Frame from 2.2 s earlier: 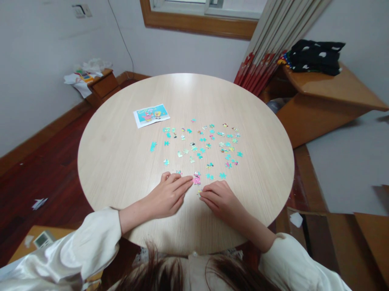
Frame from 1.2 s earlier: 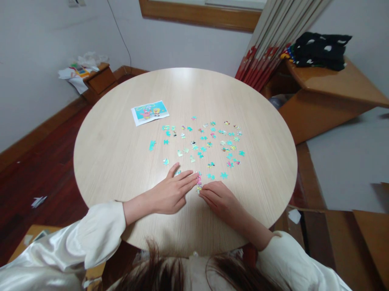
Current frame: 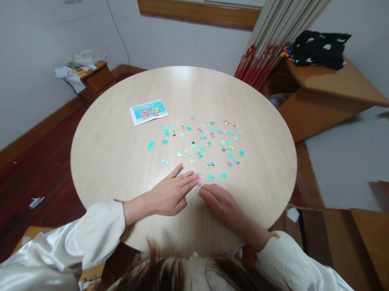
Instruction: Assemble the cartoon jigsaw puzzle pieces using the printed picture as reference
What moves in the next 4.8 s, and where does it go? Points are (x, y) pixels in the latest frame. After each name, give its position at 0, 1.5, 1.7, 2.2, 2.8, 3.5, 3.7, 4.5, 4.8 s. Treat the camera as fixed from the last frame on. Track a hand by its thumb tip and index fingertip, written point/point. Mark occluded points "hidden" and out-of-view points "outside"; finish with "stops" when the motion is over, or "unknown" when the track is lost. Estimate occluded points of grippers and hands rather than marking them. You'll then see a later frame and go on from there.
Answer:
left hand: (183, 198)/(200, 182) (183, 197)/(199, 182) (183, 197)/(200, 182) (187, 189)/(200, 183) (189, 186)/(203, 183) (180, 197)/(195, 191) (179, 197)/(194, 191) (165, 181)/(170, 180) (169, 178)/(171, 177)
right hand: (205, 196)/(197, 195) (201, 201)/(194, 196) (203, 199)/(195, 195) (211, 194)/(200, 189) (225, 181)/(217, 177) (237, 166)/(231, 165) (230, 166)/(226, 165) (231, 169)/(226, 168) (230, 169)/(227, 169)

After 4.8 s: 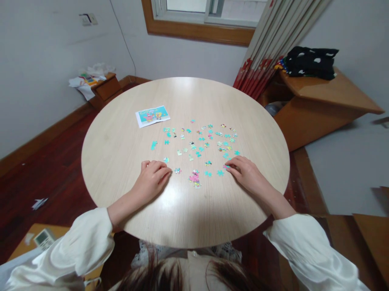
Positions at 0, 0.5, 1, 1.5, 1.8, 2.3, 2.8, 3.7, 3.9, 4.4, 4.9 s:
blue and white puzzle piece: (177, 171) (178, 171) (185, 172) (189, 173) (189, 173) (185, 171) (168, 168) (170, 170) (172, 170) (177, 177) (180, 176)
pink and teal puzzle piece: (210, 137) (210, 137) (210, 137) (210, 137) (210, 137) (210, 137) (210, 137) (211, 139) (211, 139) (213, 140) (211, 145)
left hand: (170, 172)/(172, 173) (177, 171)/(178, 171) (184, 173)/(183, 172) (188, 174)/(187, 173) (188, 175)/(188, 173) (185, 173)/(184, 172) (166, 170)/(166, 169) (168, 171)/(170, 170) (170, 172)/(172, 171) (175, 177)/(176, 177) (179, 178)/(179, 178)
right hand: (227, 166)/(224, 167) (226, 165)/(223, 166) (203, 184)/(194, 180) (200, 187)/(190, 181) (201, 187)/(191, 181) (202, 187)/(191, 181) (216, 177)/(210, 173) (212, 140)/(209, 140) (211, 140)/(211, 141) (215, 140)/(210, 139) (212, 145)/(212, 147)

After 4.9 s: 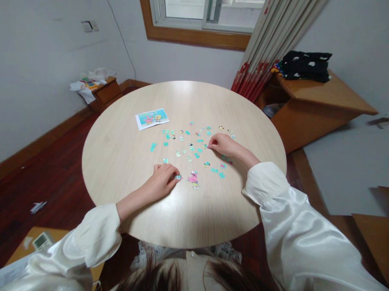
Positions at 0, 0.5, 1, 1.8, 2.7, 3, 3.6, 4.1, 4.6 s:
pink and teal puzzle piece: (209, 146) (204, 176) (203, 176) (198, 176) (198, 176) (199, 176) (202, 178) stops
left hand: (178, 179)/(178, 178) (179, 181)/(180, 180) (193, 201)/(198, 183) (192, 201)/(199, 182) (193, 202)/(200, 183) (193, 202)/(199, 183) (192, 200)/(200, 186) (192, 201)/(200, 185) (194, 197)/(199, 187)
right hand: (210, 146)/(210, 148) (206, 176)/(204, 177) (207, 176)/(203, 179) (202, 176)/(199, 179) (200, 176)/(201, 179) (201, 176)/(202, 180) (204, 179)/(202, 178) (203, 178)/(202, 180) (209, 176)/(204, 177)

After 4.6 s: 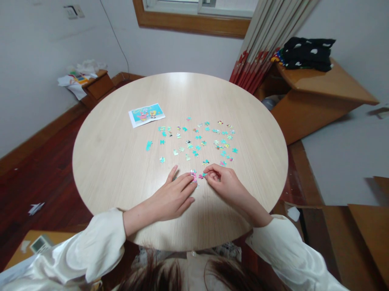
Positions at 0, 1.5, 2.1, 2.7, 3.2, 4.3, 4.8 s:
pink and teal puzzle piece: (202, 175) (200, 169) (202, 171) (189, 173) (188, 173) (187, 170) (184, 172)
left hand: (194, 198)/(198, 187) (177, 187)/(181, 186) (175, 182)/(176, 179) (179, 184)/(181, 183) (185, 195)/(192, 184) (179, 179)/(182, 176) (180, 171)/(182, 174)
right hand: (208, 175)/(204, 176) (202, 165)/(196, 166) (204, 168)/(200, 169) (191, 169)/(185, 171) (190, 169)/(184, 171) (189, 168)/(187, 167) (188, 171)/(187, 173)

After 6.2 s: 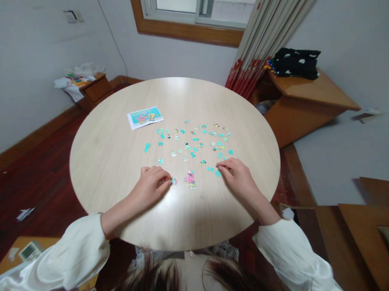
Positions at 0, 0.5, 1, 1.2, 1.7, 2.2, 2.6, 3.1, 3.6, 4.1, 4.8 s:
pink and light blue puzzle piece: (219, 165) (220, 166) (208, 167) (199, 177) (197, 179) (199, 179) (198, 178) (198, 178) (206, 180) (221, 175) (221, 175)
left hand: (170, 181)/(170, 183) (180, 181)/(183, 182) (186, 194)/(195, 181) (186, 194)/(196, 181) (186, 194)/(195, 182) (185, 192)/(193, 184) (185, 192)/(193, 185) (186, 193)/(193, 184) (186, 195)/(195, 186) (186, 195)/(196, 186) (187, 197)/(197, 183)
right hand: (218, 167)/(214, 168) (218, 165)/(216, 165) (209, 166)/(205, 170) (201, 178)/(196, 180) (203, 182)/(196, 179) (201, 180)/(198, 177) (199, 181)/(197, 178) (197, 181)/(196, 179) (207, 182)/(205, 180) (228, 165)/(225, 164) (223, 155)/(221, 156)

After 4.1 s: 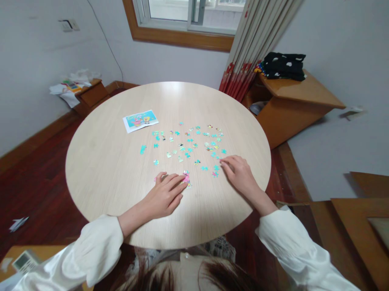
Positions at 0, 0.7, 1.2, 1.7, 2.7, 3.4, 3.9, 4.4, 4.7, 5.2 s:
yellow and pink puzzle piece: (171, 133) (171, 133) (171, 133) (171, 134) (184, 172) (186, 174) (190, 173) stops
left hand: (181, 194)/(190, 185) (182, 196)/(191, 182) (179, 191)/(186, 183) (179, 190)/(185, 184) (181, 173)/(183, 171) (183, 174)/(184, 177) (175, 171)/(176, 174) (159, 164)/(155, 172) (155, 162)/(153, 169) (150, 160)/(149, 163)
right hand: (221, 164)/(219, 163) (216, 154)/(215, 156) (175, 131)/(173, 129) (172, 136)/(173, 134) (184, 174)/(192, 176) (187, 176)/(187, 181) (191, 174)/(189, 171) (198, 171)/(193, 172) (220, 158)/(216, 159) (215, 132)/(210, 132)

